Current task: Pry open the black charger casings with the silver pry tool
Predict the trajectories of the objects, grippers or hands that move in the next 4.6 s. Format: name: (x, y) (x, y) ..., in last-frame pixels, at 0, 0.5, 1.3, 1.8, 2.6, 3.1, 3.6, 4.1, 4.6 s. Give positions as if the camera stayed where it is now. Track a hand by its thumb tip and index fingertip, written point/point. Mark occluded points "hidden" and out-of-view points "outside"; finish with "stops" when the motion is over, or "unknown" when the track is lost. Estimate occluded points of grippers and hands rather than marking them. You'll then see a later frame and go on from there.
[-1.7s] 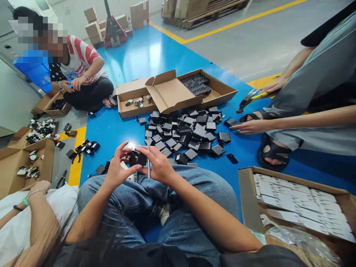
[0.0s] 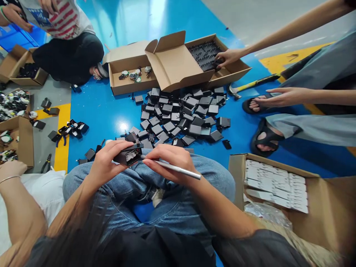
silver pry tool: (172, 168) (172, 163) (166, 166) (165, 167) (180, 178) (178, 176) (177, 175) (173, 182) (166, 179)
black charger casing: (130, 155) (127, 155) (125, 153) (126, 151) (135, 158) (136, 159) (136, 159) (136, 158) (136, 156)
left hand: (133, 160)/(133, 145) (132, 159)/(133, 145) (133, 158)/(130, 145) (134, 157)/(128, 143) (140, 165)/(138, 147) (140, 166)/(141, 148) (140, 164)/(140, 148) (139, 161)/(141, 147) (137, 158)/(140, 147)
right hand: (145, 161)/(147, 163) (145, 159)/(149, 162) (141, 157)/(145, 160) (141, 156)/(145, 159) (146, 169)/(148, 171) (144, 167)/(148, 168) (142, 165)/(145, 167) (140, 164)/(144, 168) (139, 161)/(141, 165)

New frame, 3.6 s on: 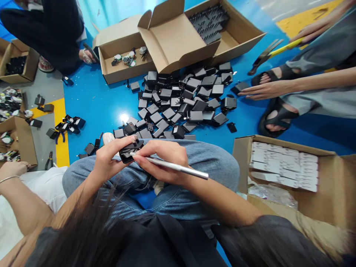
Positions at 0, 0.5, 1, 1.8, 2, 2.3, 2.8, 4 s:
silver pry tool: (171, 166) (167, 173) (161, 170) (193, 142) (177, 140) (165, 161) (160, 154) (155, 189)
black charger casing: (130, 151) (130, 150) (131, 148) (125, 145) (125, 147) (120, 146) (125, 146) (128, 150)
left hand: (135, 157)/(134, 140) (134, 153)/(135, 139) (132, 150)/(134, 139) (130, 151)/(125, 136) (130, 154)/(123, 137) (118, 146)/(121, 137) (131, 150)/(126, 128) (126, 149)/(124, 136)
right hand: (134, 158)/(138, 159) (132, 157)/(136, 161) (131, 154)/(134, 158) (157, 134)/(153, 135) (153, 131)/(146, 129) (142, 152)/(129, 148) (139, 147)/(130, 137) (126, 176)/(125, 171)

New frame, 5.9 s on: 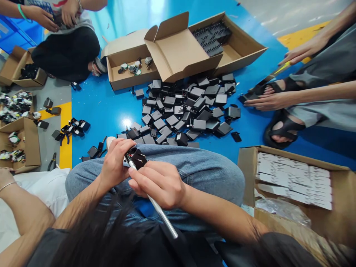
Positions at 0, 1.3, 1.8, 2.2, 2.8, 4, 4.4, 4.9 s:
silver pry tool: (154, 202) hidden (151, 153) (149, 153) (159, 136) (167, 131) (164, 127) (157, 148)
black charger casing: (136, 158) (128, 151) (128, 157) (127, 156) (92, 126) (81, 121) stops
black charger casing: hidden hidden hidden hidden hidden (135, 133) (142, 116) (132, 151)
left hand: (134, 157)/(137, 144) (139, 160)/(130, 140) (140, 163)/(130, 145) (141, 160)/(133, 143) (99, 134)/(96, 123) (139, 127)/(135, 123) (137, 112)/(135, 109) (132, 161)/(124, 144)

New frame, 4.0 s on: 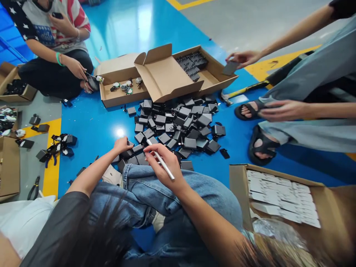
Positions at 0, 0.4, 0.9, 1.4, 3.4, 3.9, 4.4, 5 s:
silver pry tool: (160, 159) (157, 155) (151, 190) (185, 225) hidden hidden (181, 227) (156, 181)
black charger casing: (127, 151) (134, 140) (124, 189) (129, 217) (130, 215) (130, 213) (116, 202) (119, 190)
left hand: (132, 145)/(128, 141) (129, 134)/(127, 130) (125, 198)/(116, 178) (122, 230)/(122, 202) (130, 229)/(131, 202) (131, 225)/(132, 202) (124, 211)/(123, 193) (126, 202)/(112, 184)
right hand: (147, 153)/(144, 152) (144, 155)/(144, 144) (136, 204)/(130, 185) (166, 228)/(146, 224) unknown

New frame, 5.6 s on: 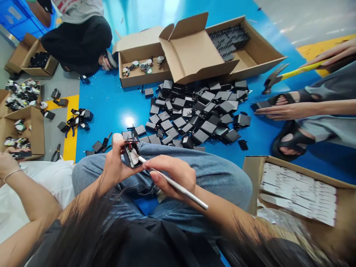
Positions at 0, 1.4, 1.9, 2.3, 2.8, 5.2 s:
silver pry tool: (174, 183) (159, 200) (198, 200) (190, 169) (179, 196) (168, 173)
black charger casing: (132, 155) (137, 160) (134, 155) (135, 166) (132, 157) (140, 159)
left hand: (146, 164)/(130, 143) (142, 165)/(137, 149) (144, 165)/(135, 143) (146, 180)/(140, 154) (143, 174)/(130, 157) (141, 164)/(140, 152)
right hand: (154, 173)/(145, 167) (138, 178)/(140, 179) (163, 172)/(156, 174) (166, 156)/(159, 157) (154, 176)/(150, 173) (151, 160)/(146, 158)

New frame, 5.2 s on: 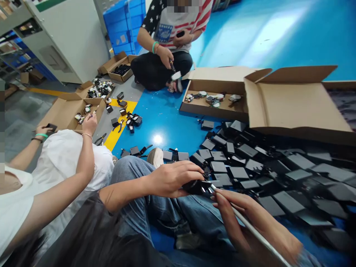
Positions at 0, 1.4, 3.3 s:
black charger casing: (197, 186) (193, 183) (153, 131)
left hand: (194, 191)/(204, 179) (187, 190)/(196, 183) (183, 167)/(181, 159)
right hand: (220, 195)/(215, 190) (220, 195)/(214, 197) (150, 132)/(154, 129)

